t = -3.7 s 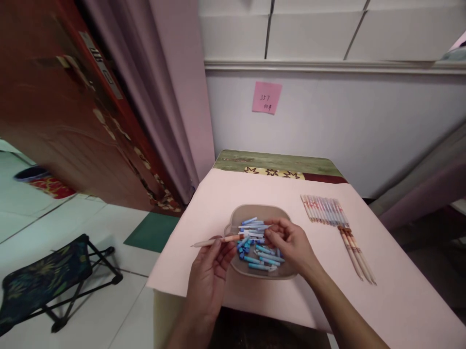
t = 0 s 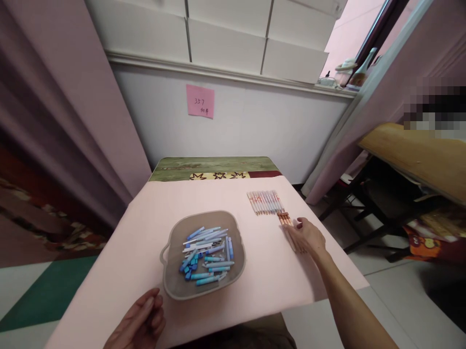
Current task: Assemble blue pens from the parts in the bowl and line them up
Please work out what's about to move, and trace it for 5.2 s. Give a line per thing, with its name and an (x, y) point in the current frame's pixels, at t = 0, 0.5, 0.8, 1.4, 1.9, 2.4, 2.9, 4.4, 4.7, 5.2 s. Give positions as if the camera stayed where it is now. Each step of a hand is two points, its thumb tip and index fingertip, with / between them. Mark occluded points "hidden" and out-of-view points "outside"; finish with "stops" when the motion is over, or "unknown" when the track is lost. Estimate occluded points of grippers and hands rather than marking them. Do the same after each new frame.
translucent gray bowl of pen parts: (204, 254) (204, 254) (205, 254) (206, 228) stops
blue pen grip section: hidden hidden hidden hidden hidden hidden hidden (193, 218) (154, 232) (155, 232)
right hand: (288, 225)/(297, 219) (289, 231)/(297, 217) (264, 240)/(265, 231) (237, 227)/(235, 227) (212, 224)/(209, 220) (217, 217)/(218, 216) (203, 236)/(202, 236) (206, 219)/(204, 222) (229, 207)/(227, 209) (215, 223)/(211, 222)

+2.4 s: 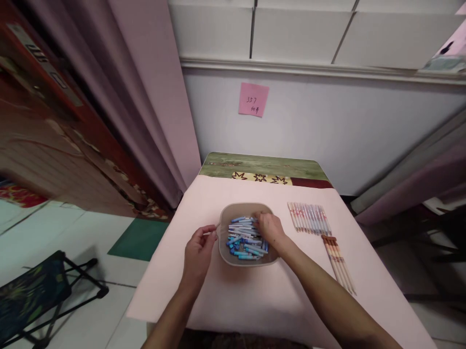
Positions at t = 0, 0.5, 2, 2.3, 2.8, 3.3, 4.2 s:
blue pen grip section: hidden hidden (241, 227) (207, 229) (208, 230) (212, 231) (215, 233)
left hand: (217, 232)/(216, 228) (216, 232)/(219, 234) (243, 225)/(242, 225) (205, 226)/(209, 226) (210, 229)/(212, 228) (216, 231)/(216, 228) (218, 234)/(219, 230)
right hand: (257, 221)/(257, 220) (243, 238)/(242, 236) (253, 231)/(249, 231) (273, 219)/(270, 219) (255, 228)/(250, 224) (249, 231)/(245, 233) (257, 233)/(250, 232)

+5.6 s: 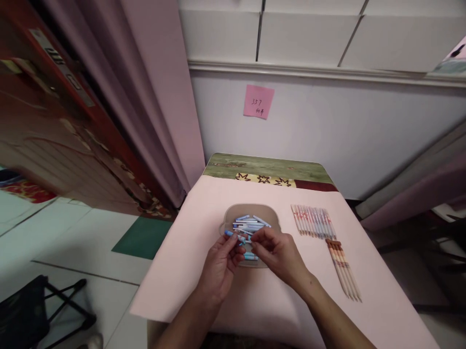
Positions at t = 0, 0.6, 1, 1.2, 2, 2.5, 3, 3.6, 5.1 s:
blue pen grip section: (234, 237) (237, 250) (217, 239) (225, 247) (215, 245) (216, 245) (217, 246) (218, 245) (224, 226)
left hand: (239, 236)/(239, 234) (235, 249)/(238, 249) (216, 241)/(218, 238) (226, 248)/(228, 244) (219, 246)/(220, 242) (220, 247)/(221, 244) (223, 249)/(224, 245) (223, 250)/(226, 244) (229, 228)/(231, 223)
right hand: (253, 245)/(252, 245) (246, 252)/(250, 251) (267, 232)/(266, 234) (256, 239)/(257, 239) (264, 241)/(263, 239) (278, 228)/(275, 228) (269, 235)/(268, 235) (265, 235)/(266, 229) (250, 233)/(248, 236)

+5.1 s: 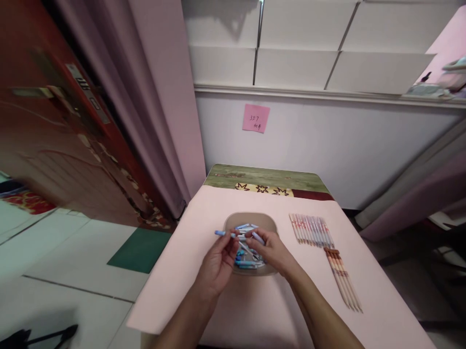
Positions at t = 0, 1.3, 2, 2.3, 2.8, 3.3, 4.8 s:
blue pen grip section: (224, 234) (217, 226) (232, 232) (235, 232) (235, 233) (234, 233) (235, 270)
pale blue pen barrel: (258, 238) (259, 247) (267, 244) (267, 248) (262, 246) (260, 247) (251, 290)
thin pen refill: (242, 236) (242, 236) (252, 235) (250, 238) hidden hidden hidden
left hand: (229, 235)/(231, 230) (226, 227)/(227, 222) (239, 232)/(240, 229) (243, 231)/(244, 229) (247, 235)/(247, 231) (244, 233)/(243, 236) (245, 280)/(245, 285)
right hand: (249, 239)/(248, 243) (258, 250)/(252, 245) (265, 246)/(262, 240) (266, 250)/(264, 244) (264, 250)/(259, 242) (259, 247)/(258, 243) (255, 304)/(252, 298)

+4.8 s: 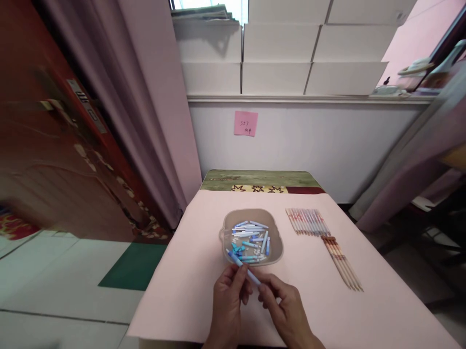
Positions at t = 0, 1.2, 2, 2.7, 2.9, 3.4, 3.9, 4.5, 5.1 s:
blue pen grip section: (237, 260) (239, 276) (239, 281) (239, 248) (240, 242) (236, 222) (236, 211) stops
pale blue pen barrel: (253, 277) (258, 309) (255, 320) (255, 266) (257, 254) (254, 230) (252, 218) (260, 220) (264, 215)
left hand: (247, 267)/(247, 273) (245, 282)/(249, 288) (245, 291)/(248, 293) (251, 254)/(251, 251) (253, 248)/(253, 249) (248, 223)/(246, 225) (246, 213)/(244, 215) (240, 213)/(240, 218) (245, 214)/(241, 218)
right hand: (258, 289)/(255, 286) (257, 297)/(254, 320) (260, 321)/(245, 309) (258, 270)/(252, 275) (265, 251)/(261, 269) (258, 225)/(260, 243) (257, 215)/(254, 228) (257, 220)/(260, 220) (261, 218)/(262, 224)

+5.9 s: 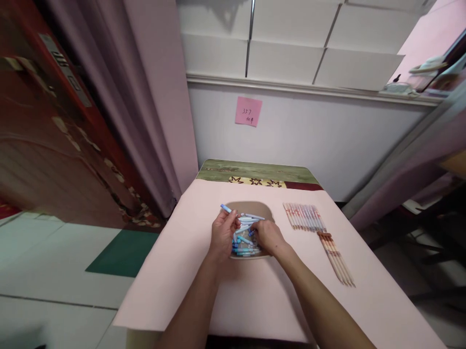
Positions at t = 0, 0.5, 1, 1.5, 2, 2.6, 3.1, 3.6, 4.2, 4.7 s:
blue pen grip section: (227, 209) (230, 210) (219, 211) (244, 219) (242, 218) (234, 217) (232, 214) (233, 218) (236, 224) (236, 226)
left hand: (239, 212)/(238, 214) (239, 212)/(239, 215) (225, 209)/(227, 212) (255, 223)/(253, 220) (250, 222)/(249, 223) (245, 218)/(240, 217) (244, 217)/(239, 215) (242, 217)/(239, 216) (246, 220)/(246, 220) (245, 221)/(245, 221)
right hand: (256, 232)/(251, 232) (250, 233)/(247, 235) (261, 226)/(256, 222) (253, 222)/(254, 223) (258, 219)/(258, 218) (262, 245)/(260, 248) (262, 237)/(259, 239) (257, 243)/(255, 244) (259, 223)/(255, 224) (253, 220)/(250, 212)

